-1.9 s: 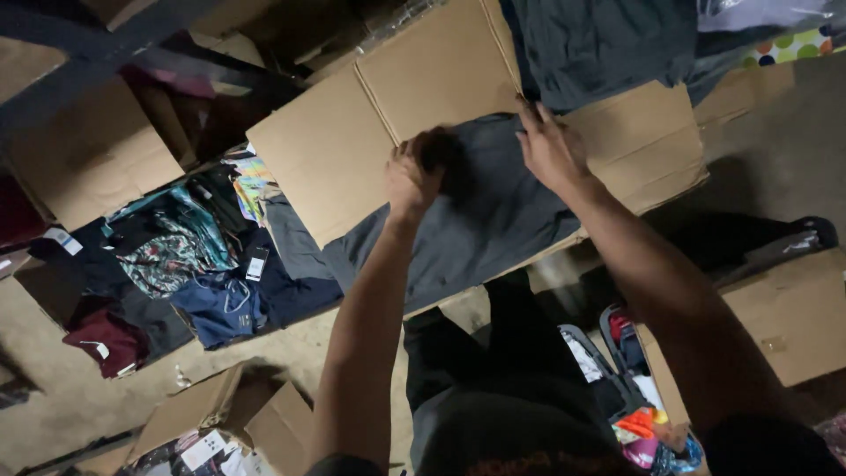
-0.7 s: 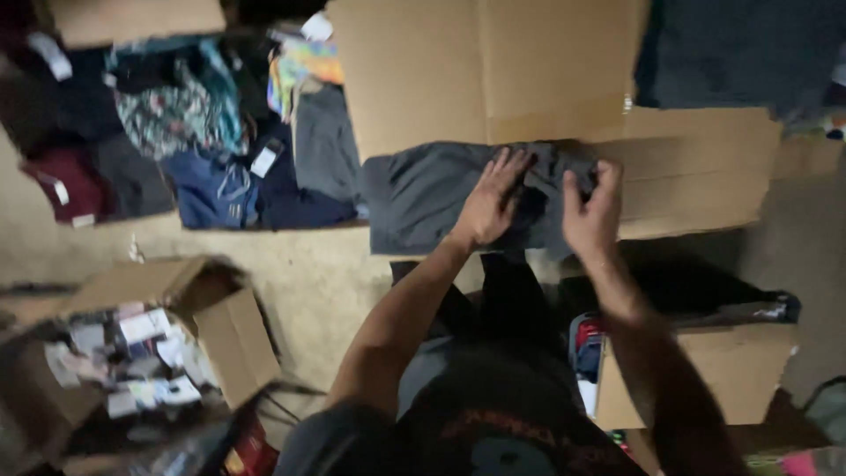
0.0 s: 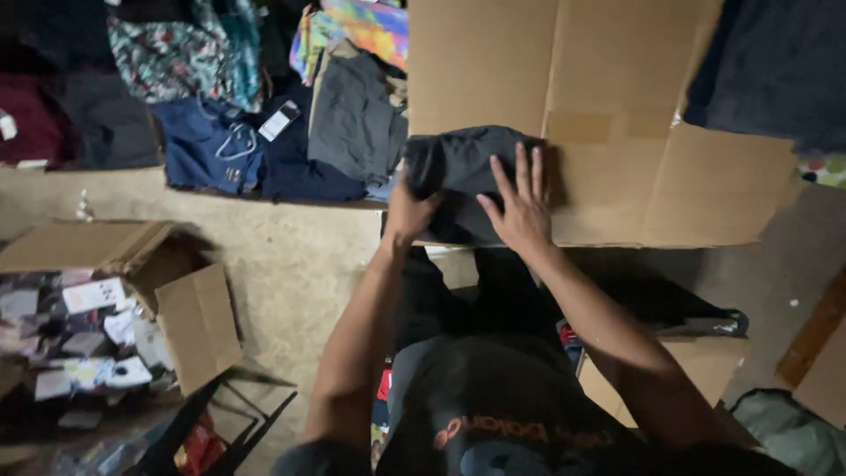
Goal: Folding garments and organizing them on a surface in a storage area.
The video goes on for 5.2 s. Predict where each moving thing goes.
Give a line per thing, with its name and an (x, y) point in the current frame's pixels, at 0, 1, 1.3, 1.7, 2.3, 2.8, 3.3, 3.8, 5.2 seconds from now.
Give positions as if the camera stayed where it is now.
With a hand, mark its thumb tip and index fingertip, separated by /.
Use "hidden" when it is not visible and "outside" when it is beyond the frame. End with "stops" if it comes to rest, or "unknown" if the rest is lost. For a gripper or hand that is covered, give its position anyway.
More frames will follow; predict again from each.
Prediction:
dark gray shorts: (469, 182) (459, 184) (463, 185) (524, 250) outside outside outside stops
dark gray shorts with white tag: (357, 116) (357, 116) (357, 116) (357, 116) (357, 116) (357, 116) (357, 116) (357, 116) (326, 135)
left hand: (443, 194)/(420, 165) (407, 206)/(397, 202) (416, 189)/(405, 196) (525, 241)/(495, 260) outside/(838, 34) (776, 46)/outside (682, 140)/(660, 89) (423, 163)/(401, 139) (347, 205)/(316, 152)
right hand: (481, 196)/(495, 160) (468, 167)/(487, 122) (488, 201)/(506, 169) (522, 279)/(517, 264) outside outside (819, 110)/outside (448, 127)/(443, 108) (358, 181)/(357, 172)

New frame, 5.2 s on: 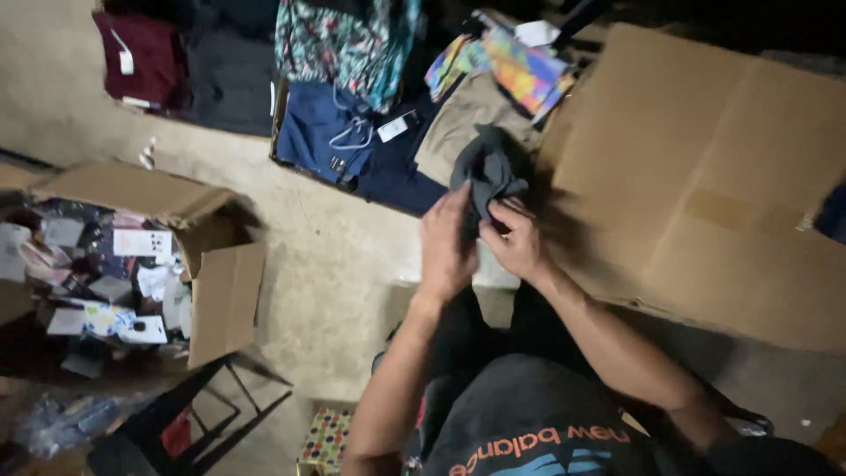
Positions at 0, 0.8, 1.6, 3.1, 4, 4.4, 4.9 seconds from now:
dark gray shorts with white tag: (486, 175) (705, 285) (745, 299) (839, 386) (633, 247) (638, 247) (649, 247)
left hand: (471, 245)/(470, 187) (594, 206)/(653, 230) outside (656, 259)/(651, 268) (594, 259)/(599, 242) (617, 241)/(642, 211) (670, 245)/(657, 245)
right hand: (485, 224)/(485, 215) outside/(823, 386) (734, 317)/(754, 268) outside (623, 250)/(617, 240) (722, 250)/(718, 246) (655, 282)/(652, 283)

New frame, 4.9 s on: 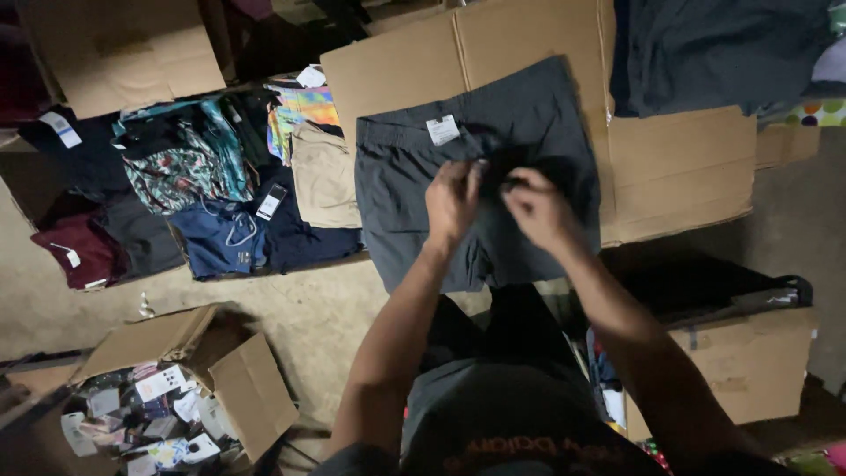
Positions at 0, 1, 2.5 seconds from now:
dark gray shorts with white tag: (478, 178) (472, 192) (471, 197)
left hand: (480, 173)/(476, 176) (441, 151)/(445, 150) (452, 165)/(441, 129)
right hand: (509, 202)/(509, 204) (518, 127)/(524, 109) (465, 147)/(457, 141)

